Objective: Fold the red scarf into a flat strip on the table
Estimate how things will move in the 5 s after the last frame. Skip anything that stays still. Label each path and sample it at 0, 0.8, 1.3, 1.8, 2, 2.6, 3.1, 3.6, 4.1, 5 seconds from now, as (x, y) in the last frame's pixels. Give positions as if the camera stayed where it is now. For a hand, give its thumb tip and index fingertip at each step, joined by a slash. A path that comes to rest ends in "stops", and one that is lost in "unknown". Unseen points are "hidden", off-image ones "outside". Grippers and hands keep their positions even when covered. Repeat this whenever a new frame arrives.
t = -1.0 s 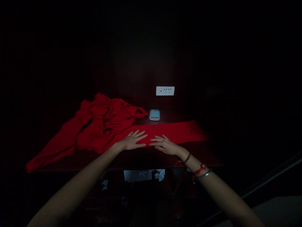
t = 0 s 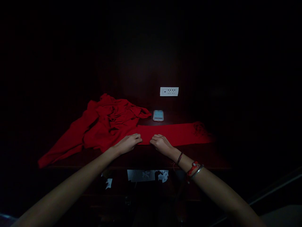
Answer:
red fringed scarf: (120, 131) (120, 131) (120, 131) (121, 133) (121, 133) (125, 132) (125, 132) (125, 131) (124, 129) (129, 134)
left hand: (135, 141)/(141, 143) (136, 139)/(140, 138) (141, 139)/(138, 129) (143, 148)/(143, 136) (145, 145)/(143, 134) (161, 135)/(162, 130) (161, 130)/(162, 126) (157, 127)/(157, 127) (160, 117)/(162, 115) (184, 126)/(186, 120)
right hand: (152, 143)/(151, 145) (158, 147)/(152, 148) (164, 149)/(151, 147) (164, 143)/(163, 135) (165, 141)/(165, 133) (200, 130)/(198, 131) (182, 134)/(182, 132) (177, 143)/(173, 142) (174, 134)/(167, 130) unknown

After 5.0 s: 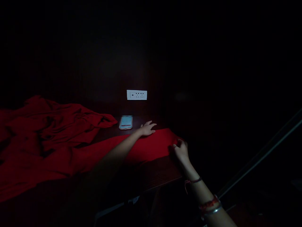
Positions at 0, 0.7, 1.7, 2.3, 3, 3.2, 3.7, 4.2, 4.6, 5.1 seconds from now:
red fringed scarf: (80, 154) (70, 154) (70, 155) (67, 157) (66, 158) stops
left hand: (154, 132)/(156, 125) (127, 155)/(129, 143) (121, 147)/(126, 146) (120, 156)/(126, 155) (126, 156)/(128, 150) (128, 165)/(134, 151) (130, 153)/(134, 152) (133, 164)/(133, 164) (137, 163)/(142, 150) (131, 155)/(137, 153)

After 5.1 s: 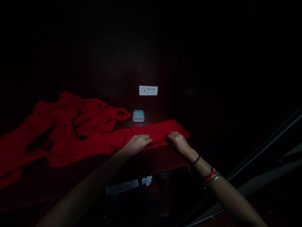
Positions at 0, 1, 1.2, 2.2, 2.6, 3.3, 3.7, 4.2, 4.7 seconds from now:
left hand: (146, 143)/(151, 142) (150, 144)/(156, 143) (166, 151)/(167, 148) (159, 137)/(162, 135) (160, 136)/(162, 137) (156, 144)/(157, 145) (159, 144)/(161, 144) (159, 143)/(163, 138) (151, 146)/(157, 141)
right hand: (168, 139)/(166, 140) (171, 139)/(168, 138) (174, 143)/(170, 145) (170, 142)/(168, 141) (170, 138)/(170, 139) (180, 148)/(172, 139) (184, 137)/(178, 134) (174, 137)/(172, 132) (169, 145)/(166, 137)

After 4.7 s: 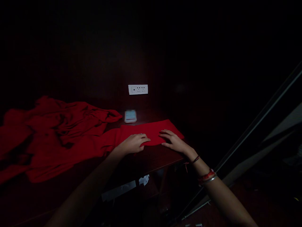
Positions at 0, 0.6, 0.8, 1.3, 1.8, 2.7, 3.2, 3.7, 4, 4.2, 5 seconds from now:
left hand: (144, 145)/(150, 140) (145, 141)/(146, 141) (146, 142)/(146, 142) (139, 144)/(144, 144) (108, 149)/(117, 147) (109, 147)/(117, 144) (133, 151)/(137, 146) (136, 146)/(136, 146) (135, 146)/(137, 146) (134, 145)/(136, 144) (135, 141)/(138, 140)
right hand: (162, 142)/(159, 134) (157, 139)/(157, 140) (159, 141)/(158, 141) (165, 143)/(164, 143) (165, 137)/(164, 138) (143, 145)/(139, 145) (165, 142)/(161, 140) (161, 142)/(161, 143) (162, 142)/(161, 142) (162, 140)/(159, 138) (161, 142)/(159, 140)

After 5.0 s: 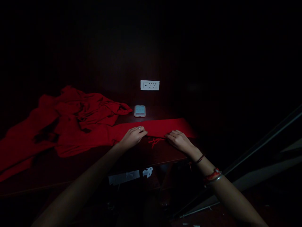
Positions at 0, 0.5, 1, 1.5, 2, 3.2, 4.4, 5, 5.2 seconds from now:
left hand: (143, 135)/(146, 134) (142, 142)/(146, 144) (149, 123)/(149, 122) (157, 120)/(157, 121) (156, 118)/(157, 117) (154, 136)/(156, 136) (163, 137)/(164, 136) (161, 133)/(163, 133) (162, 135)/(162, 133)
right hand: (168, 139)/(166, 137) (169, 141)/(168, 142) (172, 140)/(171, 139) (173, 138)/(171, 138) (173, 137)/(171, 138) (174, 137)/(171, 138) (173, 140)/(171, 137) (176, 133)/(174, 130) (175, 136)/(173, 135)

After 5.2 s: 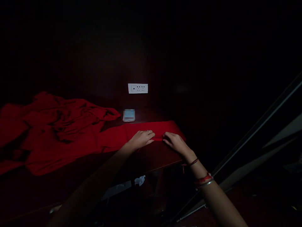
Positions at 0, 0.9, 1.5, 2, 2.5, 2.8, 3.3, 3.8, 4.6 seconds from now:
red fringed scarf: (82, 142) (82, 143) (76, 139) (73, 128) (76, 126) (77, 124) (77, 141) (77, 143) (81, 142)
left hand: (152, 139)/(152, 137) (150, 139)/(153, 138) (140, 128)/(140, 129) (131, 110)/(133, 110) (128, 106)/(132, 108) (126, 103)/(130, 105) (141, 148)/(145, 150) (156, 145)/(155, 135) (151, 139)/(152, 133)
right hand: (165, 139)/(163, 139) (169, 139)/(166, 138) (166, 138)/(166, 138) (170, 102)/(168, 104) (167, 102)/(166, 105) (163, 101)/(163, 103) (177, 137)/(173, 137) (164, 137)/(164, 132) (159, 130)/(158, 126)

